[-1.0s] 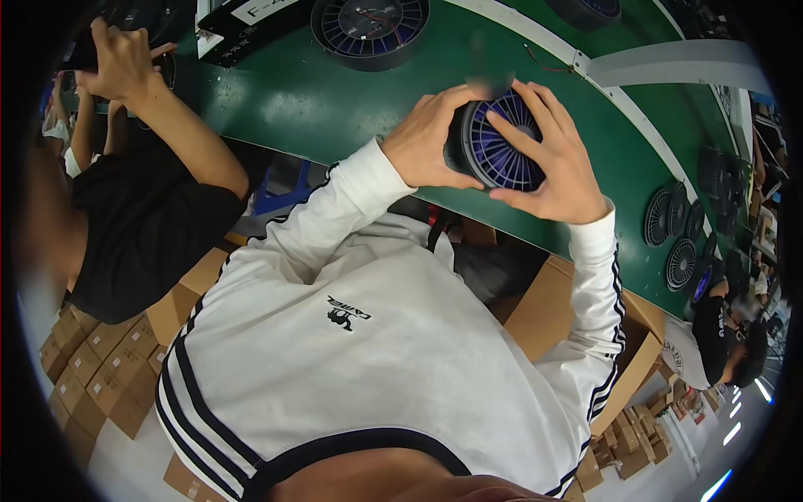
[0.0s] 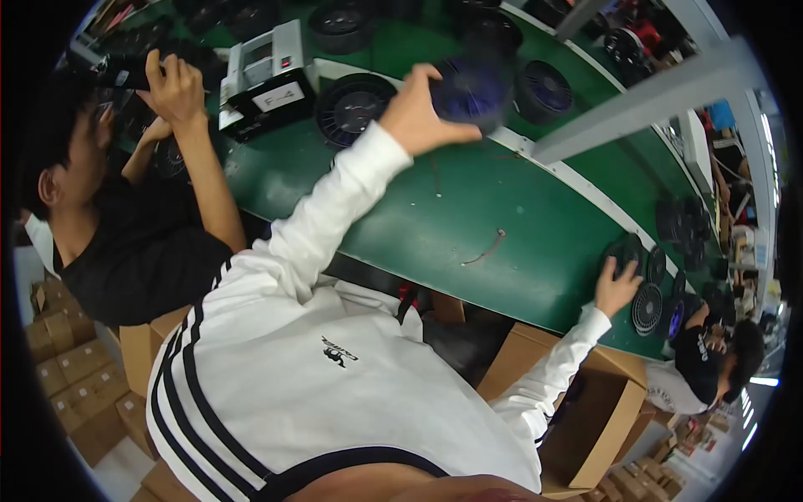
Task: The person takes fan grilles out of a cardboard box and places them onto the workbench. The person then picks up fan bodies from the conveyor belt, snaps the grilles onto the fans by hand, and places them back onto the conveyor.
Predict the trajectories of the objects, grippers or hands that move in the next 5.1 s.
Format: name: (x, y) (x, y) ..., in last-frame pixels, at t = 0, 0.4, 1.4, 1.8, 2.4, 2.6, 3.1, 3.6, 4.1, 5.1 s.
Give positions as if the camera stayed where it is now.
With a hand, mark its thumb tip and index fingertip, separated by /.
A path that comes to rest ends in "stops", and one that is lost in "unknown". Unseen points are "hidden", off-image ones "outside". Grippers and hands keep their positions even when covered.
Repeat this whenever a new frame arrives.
purple-bladed fan with black grille: (473, 94) (607, 153) stops
fan body with purple blades: hidden (502, 42) (444, 221) (454, 216) (431, 213) (427, 211) (429, 202) (541, 94) (536, 108) (536, 108)
round black fan grille: (621, 261) (624, 274) (542, 262) (522, 237) (427, 210) (424, 208) (428, 199) (549, 90) (541, 103) (541, 103)
fan body with purple blades: hidden hidden hidden hidden hidden hidden hidden hidden (537, 32) (438, 205)
round black fan grille: (634, 254) (634, 254) (634, 254) (634, 254) (634, 254) (634, 254) (634, 254) (608, 269) (612, 268) (535, 265)
left hand: (469, 137)/(439, 76) (496, 60)/(496, 40) (421, 259)/(416, 177) (417, 234)/(424, 181) (421, 258)/(403, 167) (416, 250)/(403, 165) (417, 245)/(416, 182) (526, 72)/(516, 53) (525, 18)/(528, 14) (408, 216)/(410, 170)
right hand: (612, 257)/(638, 258) (597, 268)/(618, 276) (516, 271)/(556, 245) (487, 256)/(532, 212) (419, 257)/(417, 188) (416, 249)/(409, 183) (405, 223)/(434, 174) (590, 268)/(616, 267) (592, 267)/(618, 267) (522, 288)/(540, 258)

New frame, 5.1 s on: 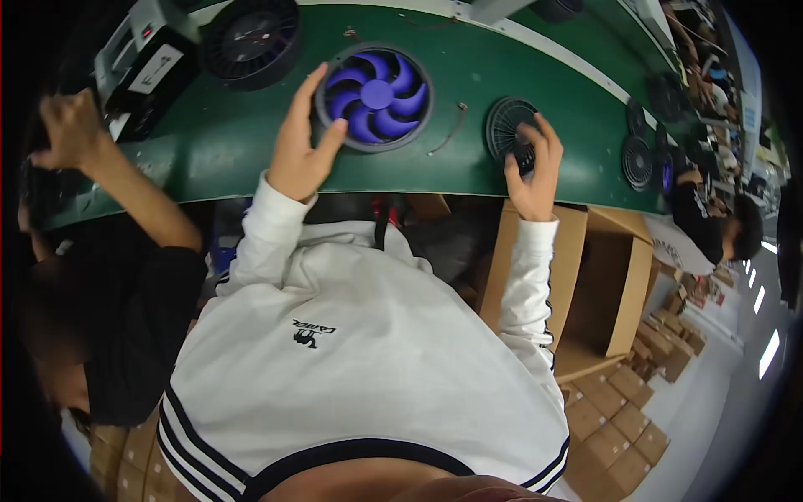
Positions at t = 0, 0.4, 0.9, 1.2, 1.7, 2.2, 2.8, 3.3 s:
fan body with purple blades: (375, 97) (372, 103) (371, 108) (368, 109) (365, 101) (329, 108) (338, 98) outside
round black fan grille: (513, 133) (512, 147) (502, 142) (494, 112) (411, 91) (327, 104) (339, 94) outside
left hand: (344, 121)/(327, 70) (354, 143)/(322, 61) (368, 172)/(324, 65) (367, 175)/(318, 64) (331, 118)/(319, 63) (354, 165)/(286, 75) (360, 159)/(316, 80) outside
right hand: (505, 162)/(516, 124) (505, 164)/(529, 127) (486, 174)/(510, 116) (463, 147)/(506, 82) (403, 149)/(416, 55) (343, 162)/(304, 85) (324, 138)/(337, 63) (612, 142)/(633, 147)

